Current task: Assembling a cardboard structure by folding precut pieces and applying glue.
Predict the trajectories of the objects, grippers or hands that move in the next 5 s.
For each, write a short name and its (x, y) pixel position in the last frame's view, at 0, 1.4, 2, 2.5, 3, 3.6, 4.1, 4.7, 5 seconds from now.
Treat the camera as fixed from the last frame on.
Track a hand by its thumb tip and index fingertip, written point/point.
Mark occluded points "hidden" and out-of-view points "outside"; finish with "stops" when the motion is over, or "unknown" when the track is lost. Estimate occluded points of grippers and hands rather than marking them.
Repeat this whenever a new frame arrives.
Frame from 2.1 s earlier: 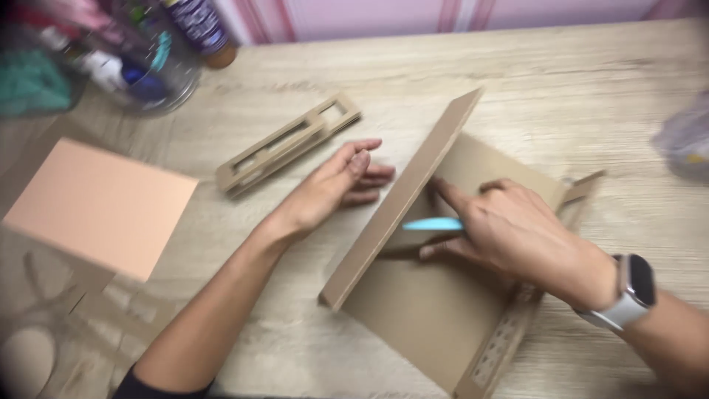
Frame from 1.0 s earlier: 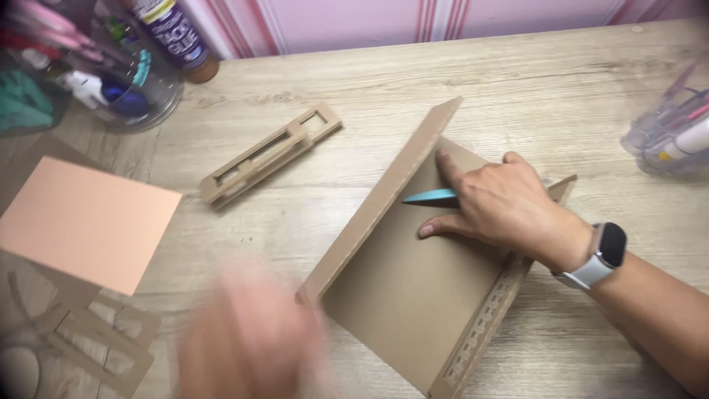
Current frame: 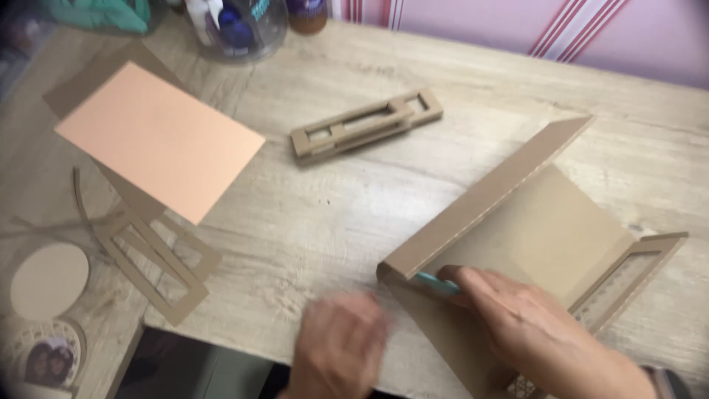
turquoise plastic knife: (449, 287) (485, 257) (483, 261) hidden hidden hidden hidden hidden hidden
left hand: (389, 316)/(377, 295) (394, 288)/(408, 237) (386, 285)/(412, 252) (393, 291)/(397, 229) (387, 291)/(402, 231) (389, 287)/(405, 234) (390, 286)/(402, 234) (388, 285)/(393, 233) (391, 282)/(392, 233)
right hand: (469, 286)/(439, 293) (473, 319)/(490, 259) (473, 310)/(482, 257) (445, 310)/(427, 297) (461, 323)/(439, 296) (465, 312)/(441, 299) (507, 276)/(489, 275) (523, 282)/(471, 254) (562, 253)/(499, 219)

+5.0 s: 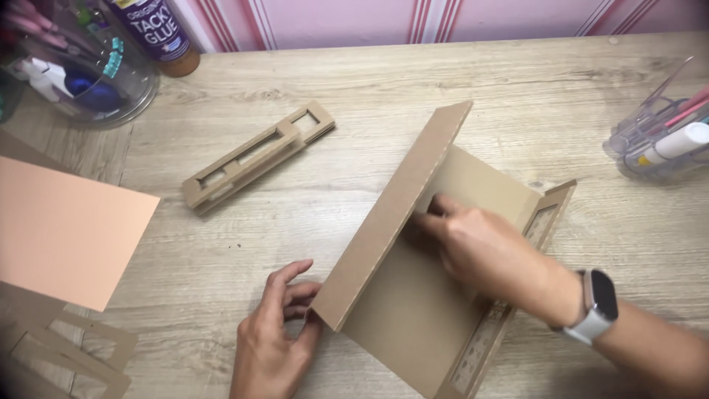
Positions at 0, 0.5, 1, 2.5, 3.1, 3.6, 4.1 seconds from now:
turquoise plastic knife: hidden hidden hidden (452, 142) (333, 298) (331, 303) (384, 228)
left hand: (322, 314)/(309, 264) (314, 320)/(304, 261) (321, 319)/(304, 269) (320, 355)/(334, 314) (332, 376)/(337, 320) (341, 383)/(337, 321) (320, 357)/(336, 315)
right hand: (474, 235)/(413, 217) (490, 180)/(448, 164) (487, 171)/(454, 151) (485, 165)/(451, 141) (382, 309)/(339, 290) (381, 316)/(335, 295) (436, 243)/(386, 221)

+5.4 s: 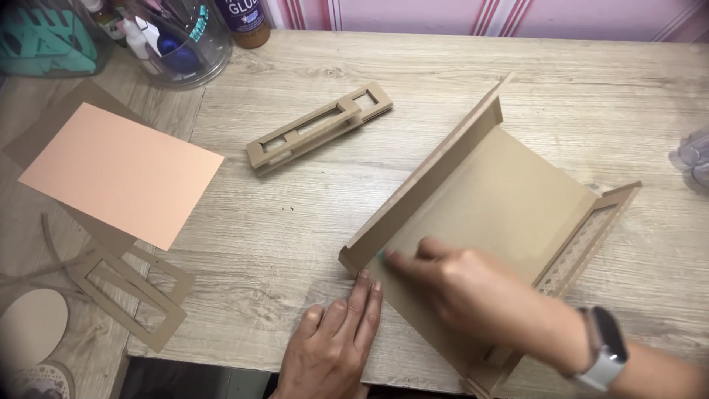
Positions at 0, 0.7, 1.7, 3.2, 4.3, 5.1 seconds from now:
large folded cardboard piece: (479, 235) (472, 236) (472, 240) (481, 244) (489, 251) (488, 249)
turquoise plastic knife: (383, 255) (475, 158) (530, 129) (608, 165) stops
small white glue bottle with yellow tip: outside outside outside outside outside (667, 172)
left hand: (365, 337)/(376, 284) (359, 306)/(377, 283) (362, 312)/(379, 283) (366, 234)/(398, 185) (352, 240)/(404, 189) (351, 233)/(397, 188)
right hand: (427, 275)/(385, 254) (505, 182)/(476, 154) (553, 140)/(530, 114) (445, 185)/(426, 176) (542, 134)/(542, 110) (637, 204)/(655, 171)

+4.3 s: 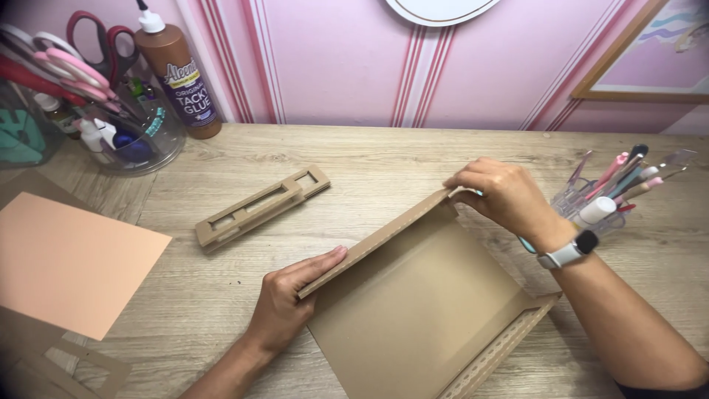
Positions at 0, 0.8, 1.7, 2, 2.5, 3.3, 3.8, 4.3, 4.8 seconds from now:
small white glue bottle with yellow tip: (595, 212) (542, 224) (336, 321) (334, 320) (343, 315) (357, 301) (366, 291) (378, 279) (394, 267)
left hand: (301, 305)/(344, 253) (300, 299)/(338, 252) (317, 290)/(336, 252) (315, 287)/(334, 253) (312, 294)/(336, 253) (304, 303)/(336, 253) (302, 306)/(338, 254) (300, 309)/(339, 254) (298, 310)/(340, 253)
right hand: (449, 201)/(446, 183) (530, 250)/(536, 224) (336, 322)/(344, 313) (335, 321)/(343, 312) (342, 317)/(351, 306) (357, 304)/(368, 287) (366, 292)/(375, 281) (379, 284)/(390, 272) (394, 275)/(409, 257)

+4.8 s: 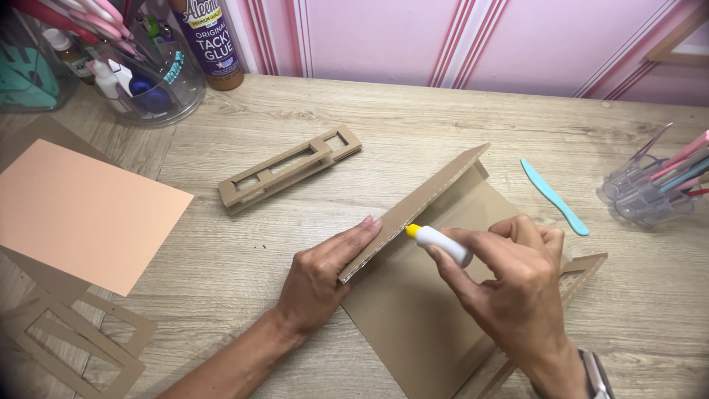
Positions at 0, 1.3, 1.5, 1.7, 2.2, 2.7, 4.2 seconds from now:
small white glue bottle with yellow tip: (440, 244) (473, 213) (477, 207) (483, 201) (489, 198) (494, 200) (516, 179)
left hand: (327, 279)/(377, 224) (329, 280)/(379, 227) (331, 277)/(379, 226) (327, 280)/(380, 227) (331, 279)/(381, 228) (344, 276)/(384, 229) (339, 276)/(385, 231)
right hand: (436, 252)/(455, 233) (459, 224)/(477, 216) (467, 223)/(483, 204) (471, 216)/(489, 195) (478, 207)/(493, 193) (484, 206)/(498, 188) (508, 190)/(522, 175)

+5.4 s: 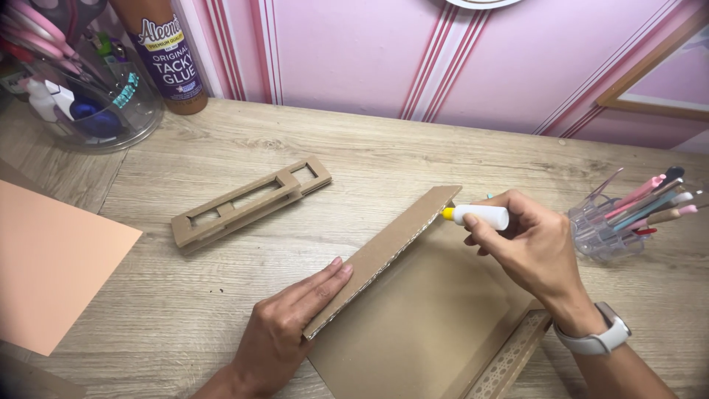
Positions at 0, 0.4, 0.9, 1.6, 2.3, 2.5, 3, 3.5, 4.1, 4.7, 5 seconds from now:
large folded cardboard piece: (421, 316) (422, 317) (424, 315) (423, 314) (425, 314) (425, 314) (426, 323) (428, 327) (402, 333) (396, 325) (394, 323)
small white glue bottle with yellow tip: (479, 216) (482, 214) (487, 208) (491, 200) (497, 196) (499, 196) (649, 202) (622, 237) (605, 246) stops
left hand: (303, 321)/(347, 272) (305, 320)/(348, 272) (299, 325)/(348, 272) (304, 321)/(348, 272) (300, 324)/(348, 272) (298, 325)/(348, 272) (300, 323)/(350, 271) (296, 312)/(349, 262) (301, 272)/(347, 249) (342, 268)/(341, 223) (335, 265)/(347, 229)
right hand: (467, 217)/(475, 218) (469, 217)/(479, 222) (474, 211)/(483, 217) (479, 204)/(487, 209) (486, 196)/(494, 203) (488, 194)/(496, 202) (617, 205)/(626, 192) (612, 221)/(634, 216) (423, 247)/(413, 243) stops

